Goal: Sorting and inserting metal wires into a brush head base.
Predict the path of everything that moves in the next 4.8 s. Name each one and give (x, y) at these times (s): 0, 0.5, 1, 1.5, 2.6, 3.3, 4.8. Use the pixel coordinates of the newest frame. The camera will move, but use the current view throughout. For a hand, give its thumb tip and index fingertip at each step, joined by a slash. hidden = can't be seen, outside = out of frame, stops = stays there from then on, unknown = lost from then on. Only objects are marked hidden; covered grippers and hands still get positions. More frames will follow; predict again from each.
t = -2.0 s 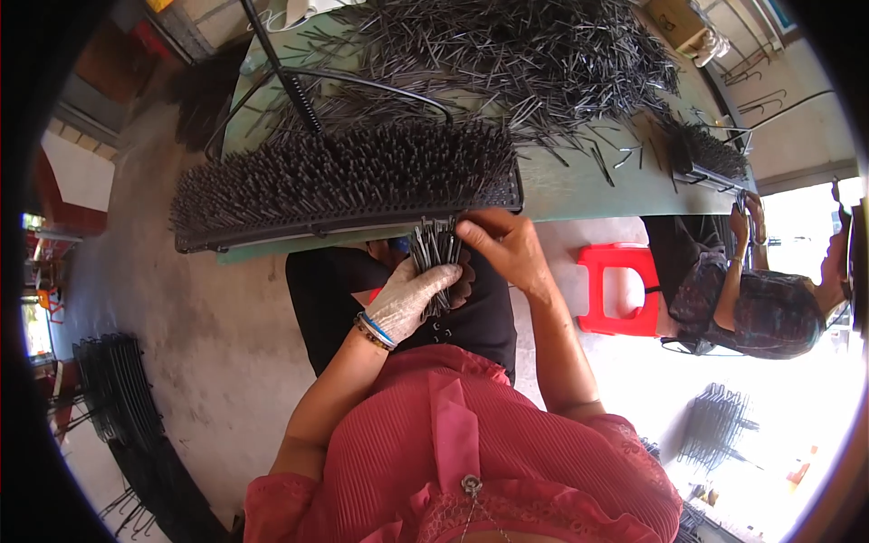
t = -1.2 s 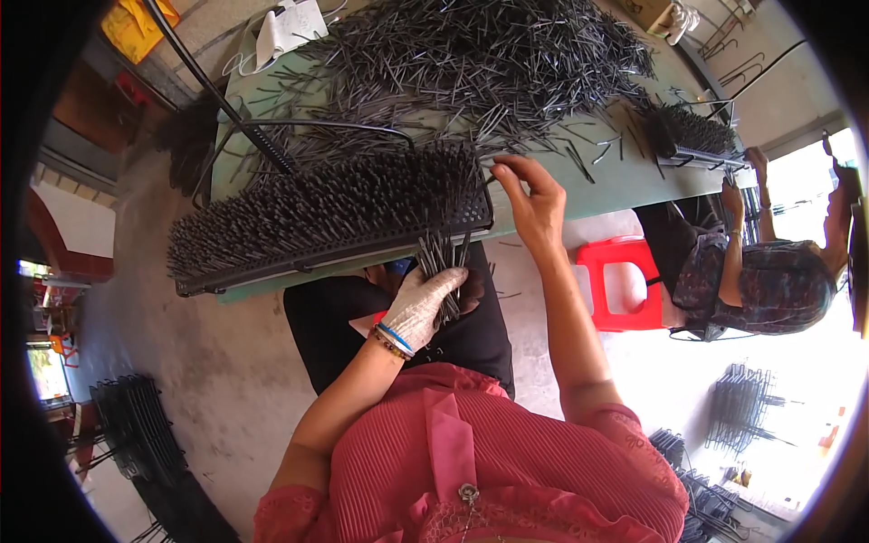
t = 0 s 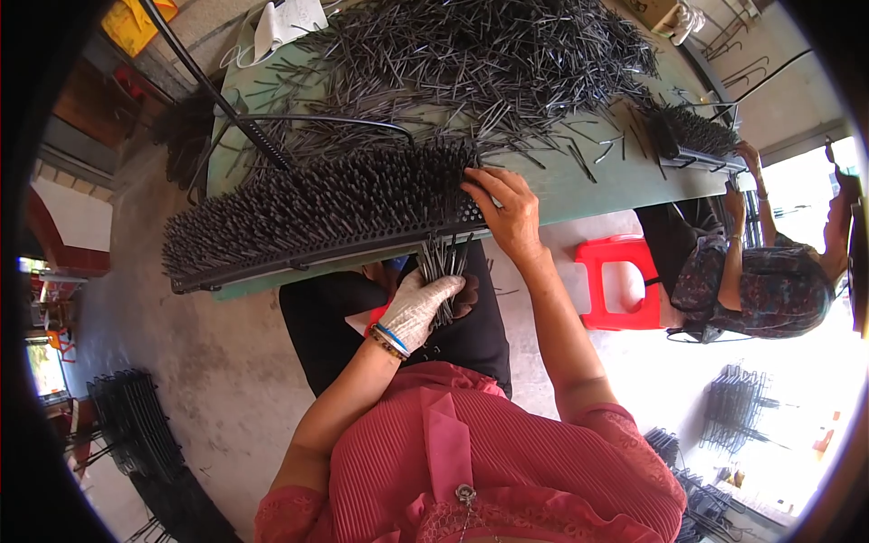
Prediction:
small pinch of dark metal wires: hidden hidden hidden (470, 252) (472, 178) hidden hidden
right hand: (470, 187)/(473, 170) (483, 181)/(485, 166) (473, 180)/(473, 165) (472, 228)/(471, 228) (479, 181)/(479, 170) (471, 192)/(467, 175) (490, 194)/(495, 184)

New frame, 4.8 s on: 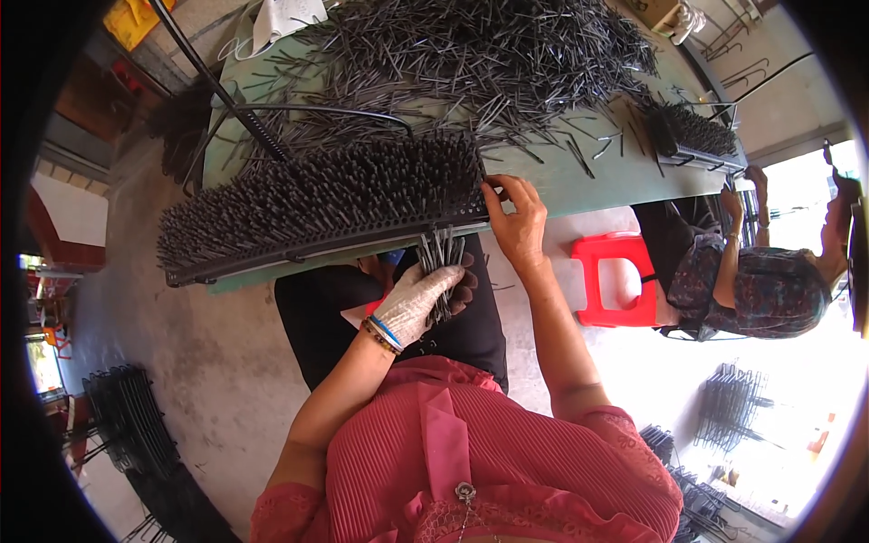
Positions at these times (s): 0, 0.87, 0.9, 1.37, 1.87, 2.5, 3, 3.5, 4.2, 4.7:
small pinch of dark metal wires: hidden (474, 224) (474, 220) (461, 229) (474, 171) hidden hidden hidden hidden hidden
left hand: (454, 270)/(467, 266) (444, 262)/(453, 255) (443, 262)/(452, 254) (447, 259)/(453, 258) (451, 268)/(456, 264) (450, 270)/(457, 266) unknown
right hand: (488, 187)/(493, 177) (490, 191)/(486, 193) (492, 185)/(488, 187) (469, 203)/(469, 201) (480, 170)/(482, 159) (471, 176)/(473, 166) (467, 183)/(468, 174) (464, 191)/(461, 175) (464, 193)/(465, 174) (460, 190)/(457, 172)

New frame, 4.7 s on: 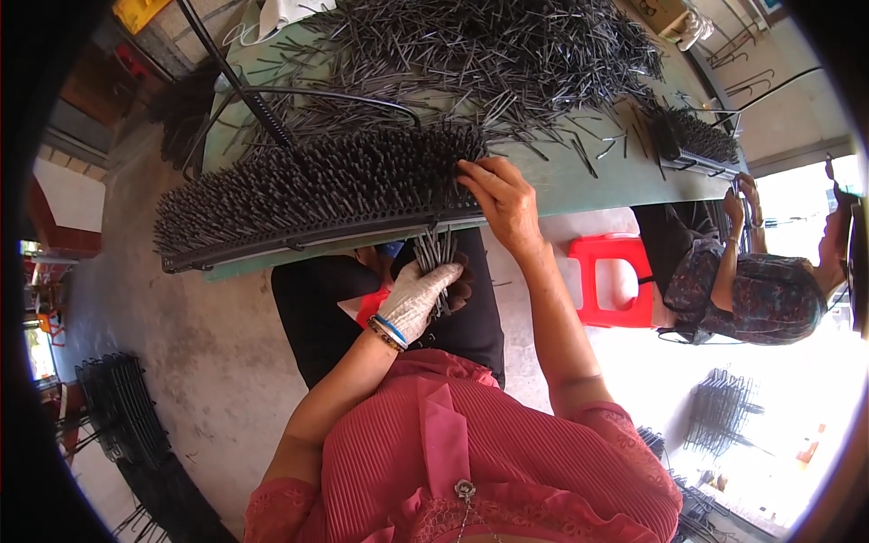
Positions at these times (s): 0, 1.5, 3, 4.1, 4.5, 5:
small pinch of dark metal wires: hidden hidden (478, 223) (486, 180) hidden hidden
right hand: (466, 182)/(464, 164) (470, 182)/(475, 167) (492, 200)/(490, 199) (489, 185)/(494, 168) (467, 221)/(470, 223) (486, 168)/(488, 156)

